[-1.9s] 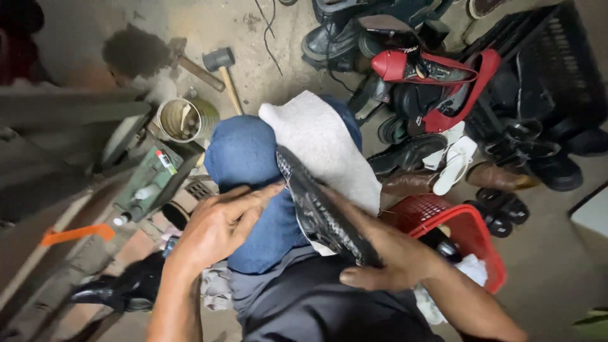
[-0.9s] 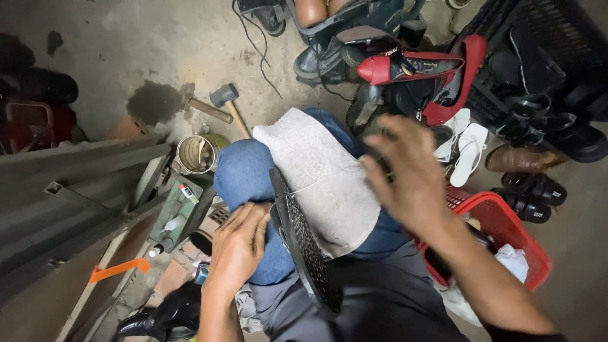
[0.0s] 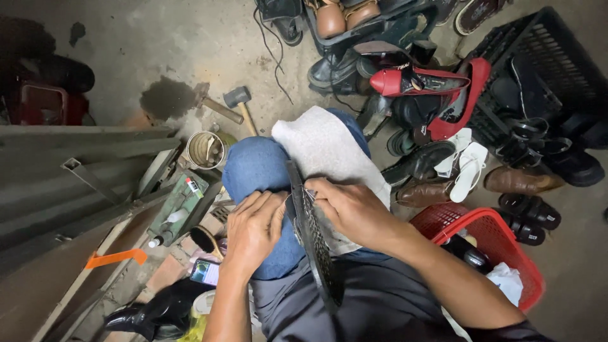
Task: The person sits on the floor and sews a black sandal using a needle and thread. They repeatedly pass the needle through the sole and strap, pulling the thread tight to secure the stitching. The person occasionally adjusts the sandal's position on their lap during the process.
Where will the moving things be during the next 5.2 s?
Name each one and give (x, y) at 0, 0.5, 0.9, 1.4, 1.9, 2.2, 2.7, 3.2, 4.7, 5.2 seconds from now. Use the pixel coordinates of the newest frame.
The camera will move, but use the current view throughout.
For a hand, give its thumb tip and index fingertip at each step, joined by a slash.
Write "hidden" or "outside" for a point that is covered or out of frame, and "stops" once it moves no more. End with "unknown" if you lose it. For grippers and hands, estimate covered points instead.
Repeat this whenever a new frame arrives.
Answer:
black sandal with white stitching: (313, 235) (316, 223) (311, 218) (315, 220) (315, 213) (312, 210) (325, 208) stops
sewing awl needle: hidden (288, 194) (243, 217) (260, 215) (279, 213) (285, 218) (277, 212) (270, 206) (282, 210) (281, 210)
white thread: (310, 194) (315, 189) (271, 195) (266, 189) (278, 197) (274, 198) (296, 188) (291, 198) (292, 187) (291, 184)
left hand: (283, 201)/(287, 207) (292, 197)/(284, 202) (253, 223)/(228, 241) (265, 210)/(267, 229) (286, 218)/(282, 228) (293, 226)/(288, 241) (293, 195)/(292, 181) (277, 202)/(280, 203) (294, 200)/(297, 194) (292, 205)/(294, 202)
right hand: (319, 199)/(306, 188) (329, 198)/(310, 170) (319, 190)/(308, 177) (380, 241)/(379, 247) (327, 247)/(329, 205) (329, 241)/(331, 199) (362, 236)/(369, 245) (357, 236)/(376, 251) (346, 200)/(349, 197) (348, 205)/(353, 205)

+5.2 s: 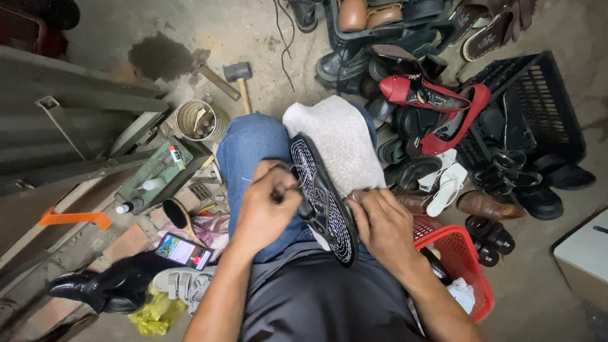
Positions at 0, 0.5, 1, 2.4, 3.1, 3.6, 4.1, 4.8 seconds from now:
black sandal with white stitching: (324, 199) (323, 197) (323, 199) (343, 199) (346, 193) stops
sewing awl needle: (278, 195) (263, 199) hidden (292, 187) (302, 179) (302, 187) (304, 185) (306, 190)
white thread: (294, 170) (283, 172) (305, 179) (304, 177) (309, 174) hidden hidden hidden
left hand: (291, 192)/(293, 189) (275, 188)/(275, 165) (298, 195)/(306, 181) (292, 197)/(297, 179) (297, 199)/(301, 172) (302, 199)/(310, 179) (301, 198)/(311, 178) (300, 202)/(313, 185)
right hand: (347, 200)/(352, 201) (395, 212)/(397, 235) (379, 205)/(373, 205) (380, 229)/(377, 228) (393, 214)/(386, 219) (389, 203)/(380, 205) stops

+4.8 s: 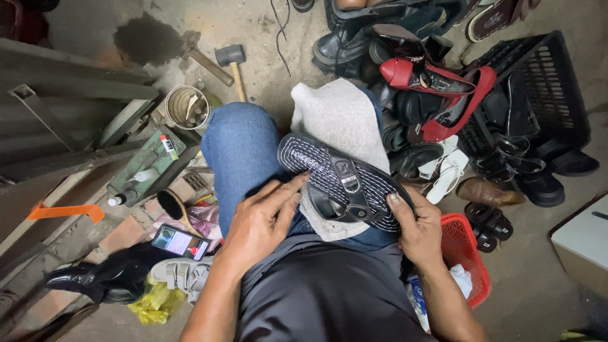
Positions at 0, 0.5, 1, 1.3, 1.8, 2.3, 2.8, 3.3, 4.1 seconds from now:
black sandal with white stitching: (344, 181) (344, 182) (344, 182) (344, 183) (341, 191) (318, 217) (314, 219) (299, 217) (300, 199)
white thread: hidden hidden hidden hidden hidden hidden (315, 188) (298, 207) (309, 178)
left hand: (297, 195)/(311, 177) (293, 197)/(308, 179) (289, 197)/(306, 181) (289, 198)/(305, 182) (287, 199)/(302, 178) (266, 209)/(284, 191) (263, 195)/(275, 181) (268, 189)/(273, 187) (280, 185)/(274, 194)
right hand: (391, 194)/(382, 193) (391, 193)/(382, 195) (391, 194)/(382, 192) (391, 194)/(383, 191) (363, 243)/(372, 193) (312, 285)/(318, 206) (359, 268)/(318, 193) (332, 240)/(319, 203) (327, 189)/(318, 191)

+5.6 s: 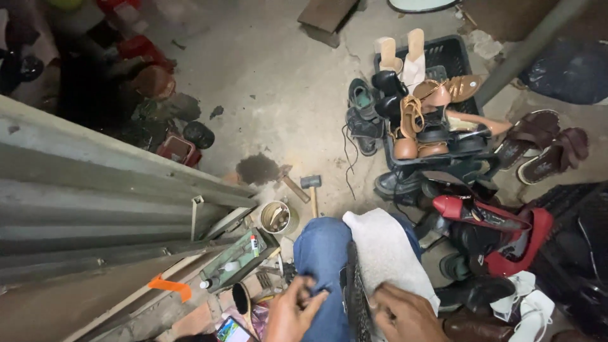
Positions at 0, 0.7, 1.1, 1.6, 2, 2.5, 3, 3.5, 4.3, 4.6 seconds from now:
black sandal with white stitching: (355, 294) (360, 297) (370, 300) (378, 309) stops
sewing awl needle: hidden hidden hidden (347, 297) (361, 293) (334, 290) (358, 285) (324, 314) (342, 305) (343, 305)
white thread: hidden hidden hidden (354, 282) (357, 275) (352, 278) (366, 283) (357, 291) (361, 304) (362, 304)
left hand: (324, 297)/(315, 287) (338, 293)/(341, 302) (352, 312)/(338, 329) (345, 292)/(336, 295) (358, 289)/(357, 269) (353, 284)/(343, 293) (354, 288)/(359, 265) (340, 309)/(336, 317) (353, 302)/(357, 284) (356, 301)/(359, 295)
right hand: (382, 309)/(375, 311) (351, 335)/(361, 287) (377, 324)/(384, 282) (407, 339)/(402, 327) (407, 339)/outside (410, 337)/outside (413, 337)/outside (477, 320)/(471, 331) (400, 304)/(409, 309) (417, 308)/(422, 330)

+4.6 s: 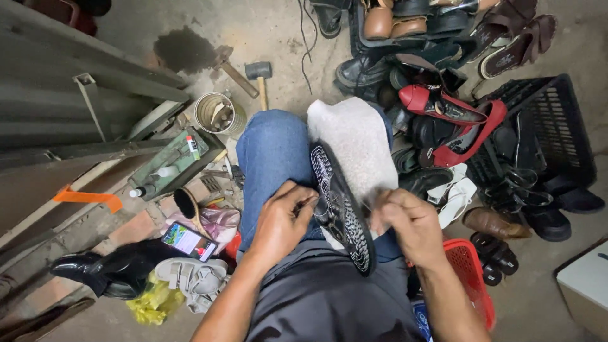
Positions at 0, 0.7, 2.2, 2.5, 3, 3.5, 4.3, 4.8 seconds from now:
black sandal with white stitching: (341, 207) (343, 203) (382, 198) (384, 198) (385, 198) (363, 217) (350, 215) (331, 219)
sewing awl needle: (299, 206) (316, 199) (330, 190) (340, 198) (345, 196) (331, 191) hidden hidden
left hand: (314, 202)/(317, 195) (323, 198)/(322, 203) (324, 215)/(329, 184) (331, 214)/(343, 189) (333, 214)/(348, 191) (311, 204)/(331, 193) (308, 203)/(315, 190) (309, 195)/(310, 203)
right hand: (382, 205)/(382, 224) (374, 222)/(367, 218) (429, 211)/(419, 207) (431, 210)/(422, 215) (433, 208)/(424, 212) (366, 251)/(370, 202) (349, 250)/(356, 203) (368, 241)/(366, 197)

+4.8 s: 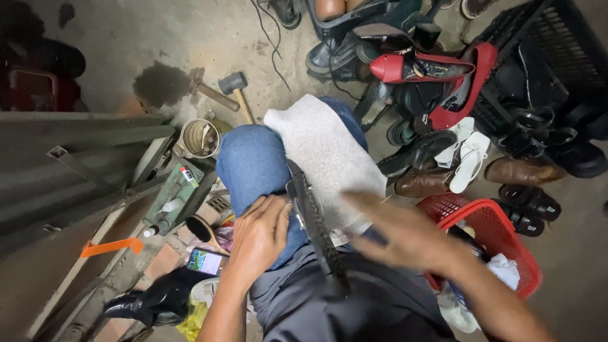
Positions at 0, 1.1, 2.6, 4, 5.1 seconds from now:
white thread: hidden hidden (307, 195) (274, 193) (285, 205)
left hand: (287, 205)/(291, 212) (286, 203)/(285, 216) (288, 199)/(282, 219) (284, 221)/(267, 218) (276, 208)/(270, 236)
right hand: (355, 238)/(340, 195) (323, 198)/(320, 193) (319, 195)/(307, 191) (346, 249)/(345, 253) (368, 213)/(385, 238)

